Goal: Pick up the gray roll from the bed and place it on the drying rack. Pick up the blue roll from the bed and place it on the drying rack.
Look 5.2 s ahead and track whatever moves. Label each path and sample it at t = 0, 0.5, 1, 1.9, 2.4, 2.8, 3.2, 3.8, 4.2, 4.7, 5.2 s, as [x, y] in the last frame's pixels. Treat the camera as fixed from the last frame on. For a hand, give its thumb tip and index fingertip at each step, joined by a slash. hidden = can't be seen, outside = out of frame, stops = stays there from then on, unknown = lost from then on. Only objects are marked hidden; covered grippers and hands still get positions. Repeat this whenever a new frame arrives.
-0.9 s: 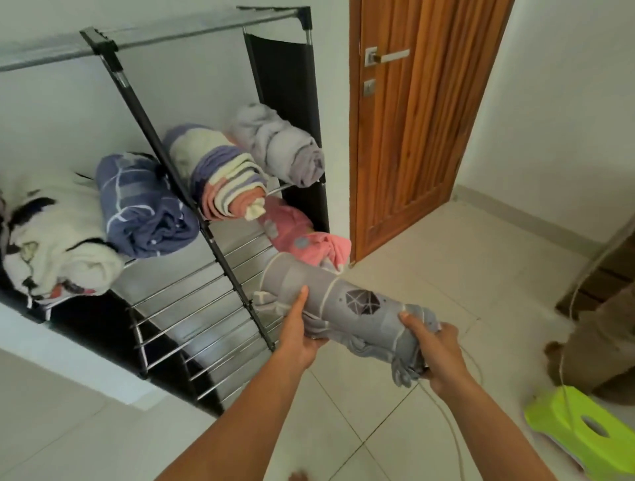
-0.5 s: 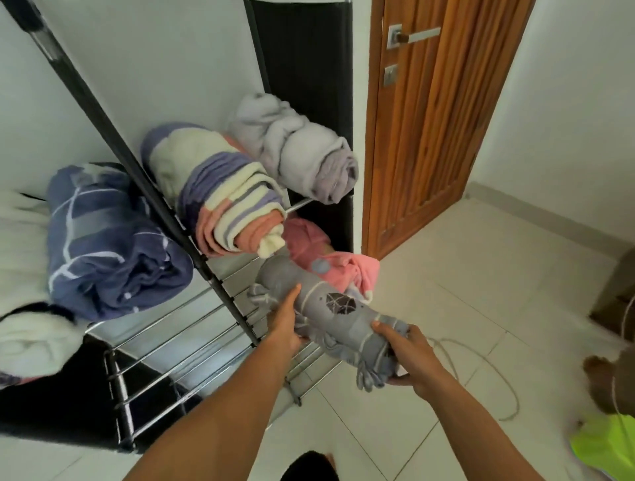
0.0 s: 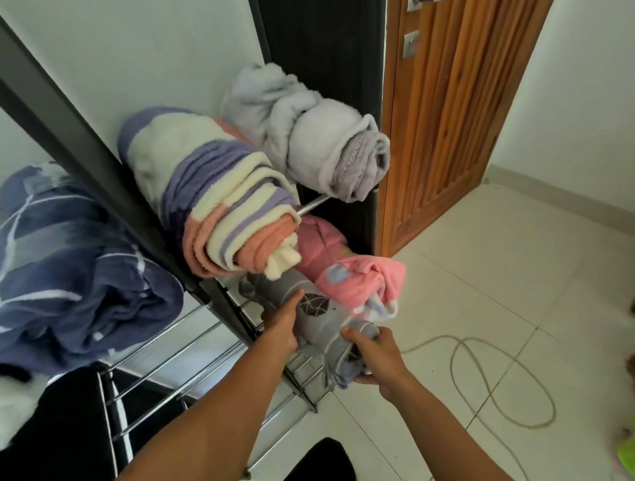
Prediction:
gray patterned rolled blanket: [316, 320] [293, 310] [283, 309] hidden hidden hidden hidden hidden hidden [280, 327] [280, 327]
left hand: [308, 283]/[286, 303] [292, 272]/[265, 289] [300, 322]/[286, 315] unknown
right hand: [341, 328]/[359, 330] [317, 320]/[328, 318] [324, 343]/[329, 339] unknown

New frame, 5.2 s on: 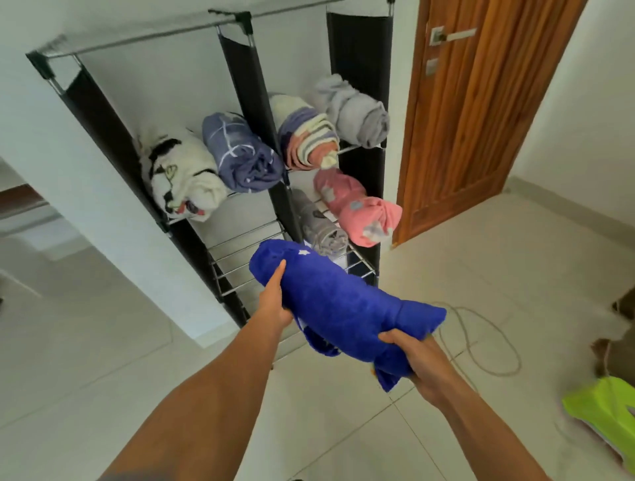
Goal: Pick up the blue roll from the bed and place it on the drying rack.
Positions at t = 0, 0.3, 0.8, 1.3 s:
royal blue rolled blanket: [342, 305] [315, 276] [283, 251] [287, 257]
left hand: [288, 260]/[290, 274] [284, 235]/[290, 251] [270, 219]/[266, 224] [267, 240]/[267, 240]
right hand: [378, 337]/[377, 329] [325, 284]/[333, 280] [282, 251]/[301, 267] [297, 265]/[306, 272]

